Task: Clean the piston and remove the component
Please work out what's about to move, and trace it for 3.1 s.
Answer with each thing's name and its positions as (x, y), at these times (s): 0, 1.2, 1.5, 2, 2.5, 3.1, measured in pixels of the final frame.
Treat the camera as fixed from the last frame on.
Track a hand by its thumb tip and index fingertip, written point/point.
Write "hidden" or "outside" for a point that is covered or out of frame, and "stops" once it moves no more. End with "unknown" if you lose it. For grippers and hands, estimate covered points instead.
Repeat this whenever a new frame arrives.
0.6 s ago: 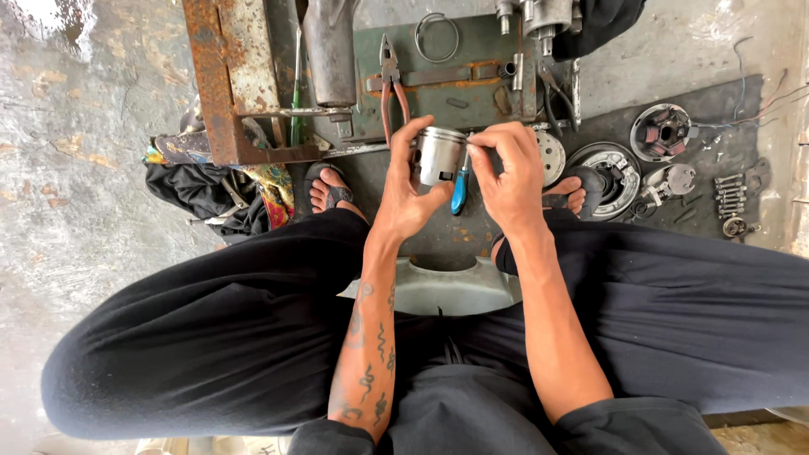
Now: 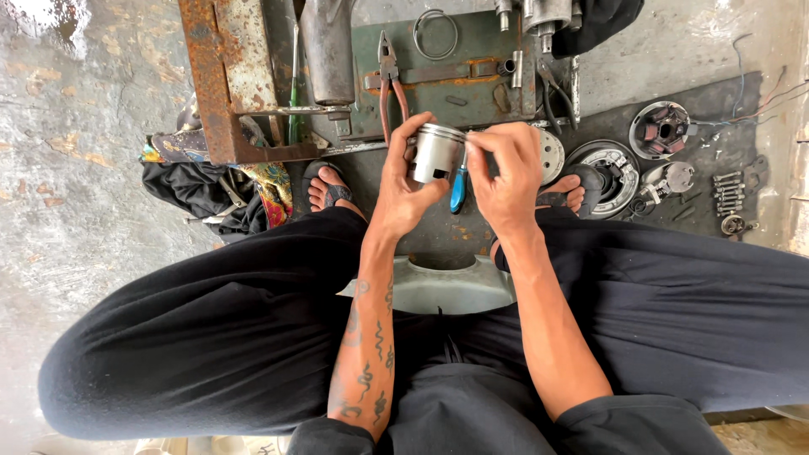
silver metal piston: (437, 153) (412, 142) (405, 145) (418, 139) (418, 103) (429, 93)
steel piston wrist pin: (517, 68) (517, 68) (517, 68) (517, 68) (526, 88) (511, 99)
left hand: (445, 184)/(427, 119) (391, 142)/(389, 111) (408, 147)/(398, 115) (439, 160)/(402, 117) (434, 117)/(398, 70) (459, 116)/(421, 66)
right hand: (477, 137)/(471, 137) (513, 112)/(525, 105) (506, 114)/(519, 108) (514, 88)/(530, 78) (523, 102)/(528, 105) (523, 115)/(520, 112)

